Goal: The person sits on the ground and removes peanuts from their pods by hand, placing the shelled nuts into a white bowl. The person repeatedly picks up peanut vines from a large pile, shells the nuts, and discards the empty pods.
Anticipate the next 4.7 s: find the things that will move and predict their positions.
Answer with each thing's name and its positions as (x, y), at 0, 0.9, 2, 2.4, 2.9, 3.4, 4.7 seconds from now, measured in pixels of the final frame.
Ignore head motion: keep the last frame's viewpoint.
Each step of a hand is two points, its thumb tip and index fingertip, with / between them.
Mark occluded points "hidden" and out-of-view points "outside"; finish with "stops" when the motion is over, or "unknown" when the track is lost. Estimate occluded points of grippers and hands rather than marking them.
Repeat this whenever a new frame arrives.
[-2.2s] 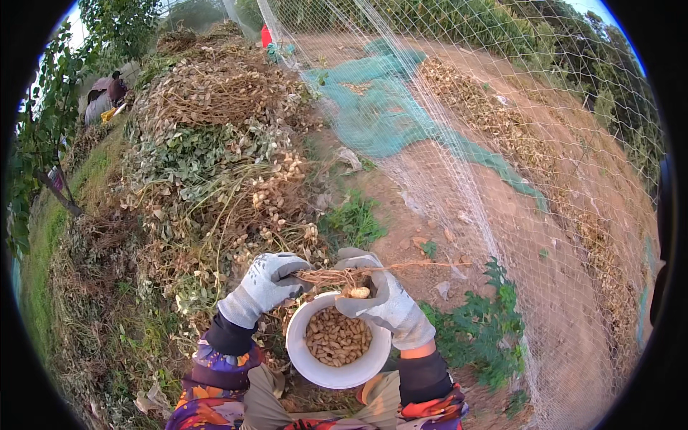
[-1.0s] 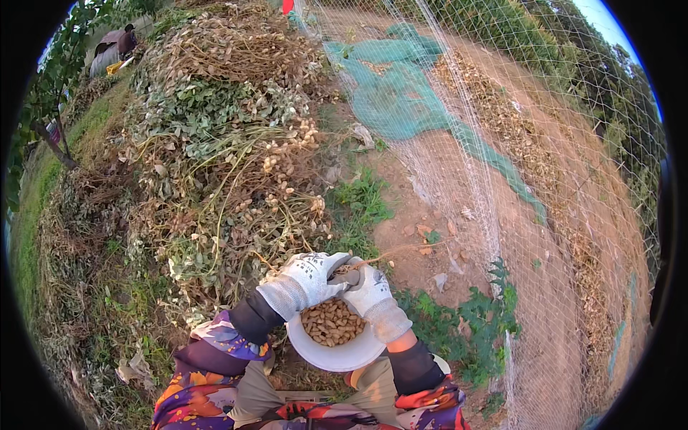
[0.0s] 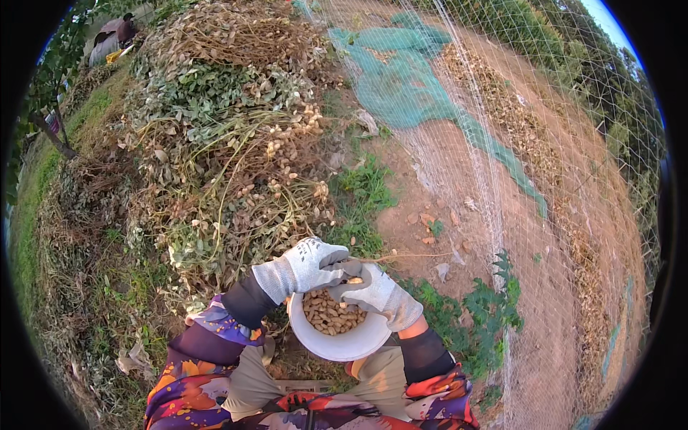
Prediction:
dried peanut vine with long root: (330, 266) (332, 274) (325, 272) (328, 273) (333, 275) (330, 257) (329, 281)
left hand: (341, 277)/(343, 262) (344, 287)/(353, 268) (348, 280)/(341, 277) (349, 287)/(341, 283) (354, 290)/(348, 279) (345, 265)/(341, 255) (337, 296)/(344, 286)
right hand: (335, 291)/(328, 277) (343, 296)/(329, 280) (352, 272)/(353, 263) (346, 274)/(348, 265) (350, 278)/(354, 265) (353, 289)/(355, 268) (352, 294)/(348, 289)

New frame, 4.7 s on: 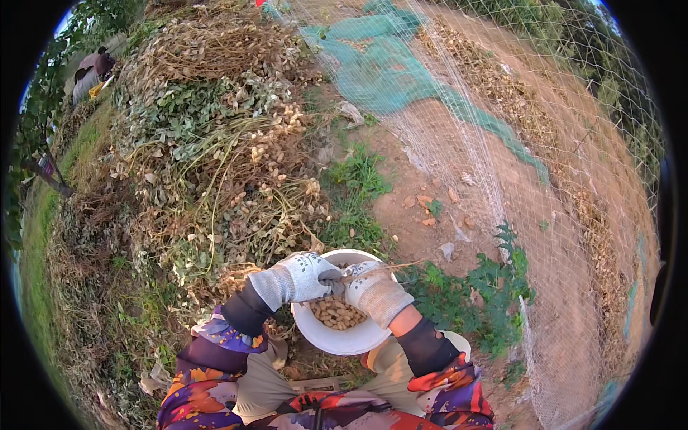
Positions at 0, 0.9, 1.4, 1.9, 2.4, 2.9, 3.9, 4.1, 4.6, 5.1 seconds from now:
white plastic bucket: (342, 310) (339, 305) (335, 303) (329, 292) (330, 298) (342, 306) (342, 306) (342, 306) (349, 296) (341, 306)
dried peanut vine with long root: (325, 276) (68, 288) hidden hidden hidden hidden hidden hidden hidden hidden
leafy peanut vine with pod cluster: hidden hidden (145, 229) (176, 236) (144, 252) (235, 164) (302, 210) (253, 188) (273, 198) (281, 205)
left hand: (332, 289)/(339, 279) (47, 302)/(43, 300) (132, 273)/(129, 269) (177, 251)/(169, 232) (154, 265)/(142, 252) (227, 189)/(227, 165) (300, 228)/(289, 195) (256, 203)/(249, 184) (275, 214)/(267, 197) (280, 229)/(275, 203)
right hand: (350, 286)/(347, 282) (344, 291)/(343, 274) (347, 303)/(346, 280) (350, 295)/(337, 272) (339, 302)/(334, 278) (328, 256)/(335, 228) (370, 221)/(363, 227) (334, 262)/(336, 257) (294, 314)/(293, 306) (323, 288)/(328, 265)

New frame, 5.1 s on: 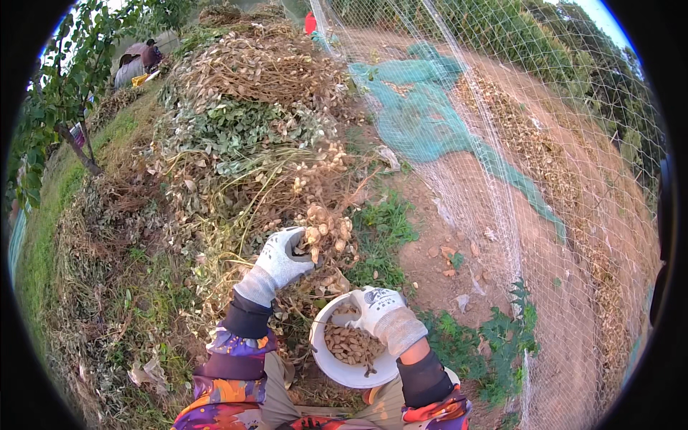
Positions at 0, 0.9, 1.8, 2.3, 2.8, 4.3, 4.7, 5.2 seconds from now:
leafy peanut vine with pod cluster: (320, 243) (325, 260) (348, 281) (337, 280) (340, 276) (355, 285) (330, 269) (348, 293)
left hand: (313, 263)/(312, 239) (326, 298)/(333, 259) (341, 303)/(338, 288) (334, 307)/(326, 287) (338, 301)/(327, 285) (349, 309)/(343, 289) (327, 296)/(323, 274) (341, 311)/(341, 291)
right hand: (342, 323)/(349, 302) (347, 288)/(338, 276) (376, 284)/(367, 283) (386, 308)/(384, 290) (362, 306)/(353, 296) (408, 272)/(400, 267) (390, 307)/(389, 296) (354, 311)/(360, 302)

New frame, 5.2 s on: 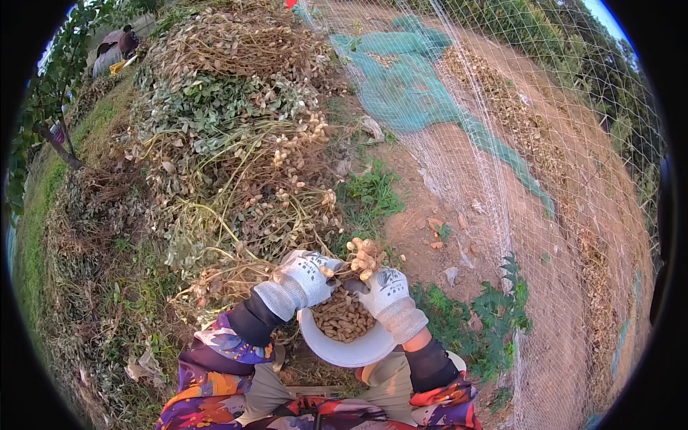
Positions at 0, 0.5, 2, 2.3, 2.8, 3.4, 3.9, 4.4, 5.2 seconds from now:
leafy peanut vine with pod cluster: (342, 270) (335, 272) (341, 288) (343, 295) (346, 298) (352, 281) (340, 290) (341, 271) (343, 280)
left hand: (335, 289)/(335, 267) (318, 292)/(314, 278) (328, 290)/(344, 271) (325, 299)/(344, 277) (330, 306)/(335, 285) (341, 299)/(341, 279) (322, 296)/(334, 274) (332, 277)/(331, 260) (331, 289)/(326, 273)
right hand: (349, 288)/(355, 278) (352, 301)/(356, 278) (366, 284)/(360, 276) (360, 277)/(356, 276) (359, 270)/(360, 269) (390, 246)/(390, 252) (381, 292)/(371, 257) (406, 286)/(359, 259) (356, 289)/(353, 267)

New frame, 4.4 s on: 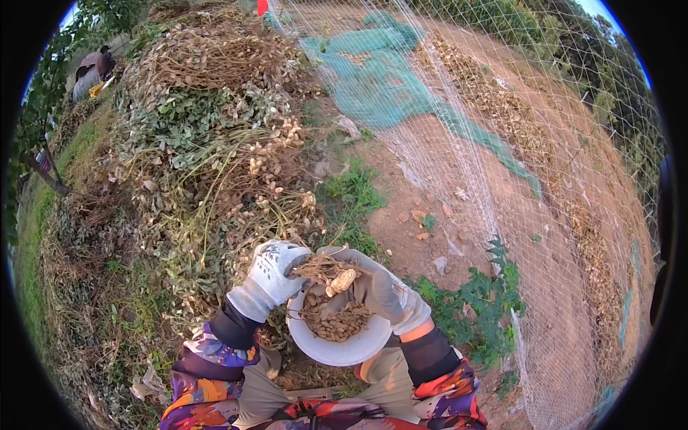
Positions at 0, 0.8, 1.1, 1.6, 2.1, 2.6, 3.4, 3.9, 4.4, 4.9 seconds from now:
leafy peanut vine with pod cluster: (315, 270) (322, 279) (320, 283) (316, 271) (323, 275) (305, 263) (332, 282) (332, 261) (286, 235) (279, 240)
left hand: (310, 277)/(307, 260) (312, 289)/(306, 275) (308, 294)/(307, 286) (310, 280)/(303, 271) (309, 290)/(304, 281) (296, 277)/(296, 260) (320, 294)/(315, 283) (326, 269)/(322, 259) (287, 245)/(292, 230) (290, 245)/(308, 222)
right hand: (376, 279)/(331, 257) (334, 287)/(330, 265) (347, 288)/(337, 272) (342, 283)/(336, 255) (342, 281)/(340, 258) (350, 278)/(347, 252) (360, 276)/(361, 267) (374, 256)/(367, 251) (377, 279)/(373, 265) (318, 272)/(318, 244)

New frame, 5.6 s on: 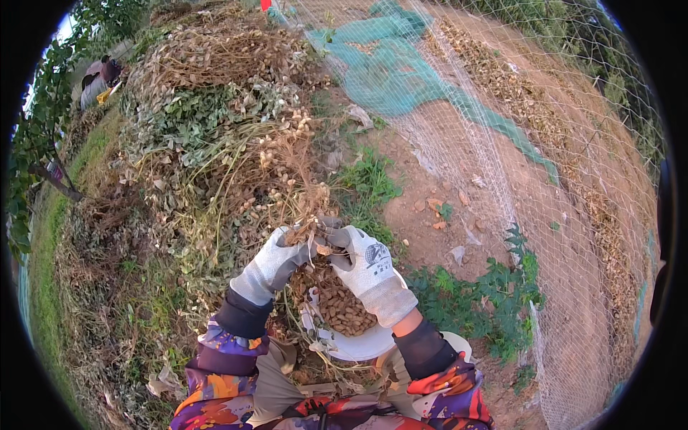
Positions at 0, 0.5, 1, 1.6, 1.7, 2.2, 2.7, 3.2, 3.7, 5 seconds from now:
leafy peanut vine with pod cluster: (306, 239) (305, 236) (334, 241) (299, 221) (297, 232) (296, 244) (295, 247) (299, 250) (297, 256) (299, 262)
left hand: (311, 243)/(321, 233) (316, 234)/(324, 235) (325, 252)/(324, 228) (306, 219)/(309, 208) (305, 217)/(314, 214) (294, 227)/(308, 212) (297, 227)/(317, 220) (302, 224)/(308, 228) (289, 214)/(298, 228) (317, 247)/(314, 240)
right hand: (335, 255)/(338, 238) (334, 259)/(338, 236) (348, 271)/(345, 255) (342, 278)/(345, 261) (328, 287)/(334, 268) (316, 281)/(329, 262) (324, 273)/(333, 246) (349, 260)/(340, 242) (334, 265)/(337, 250) (338, 283)/(334, 260)

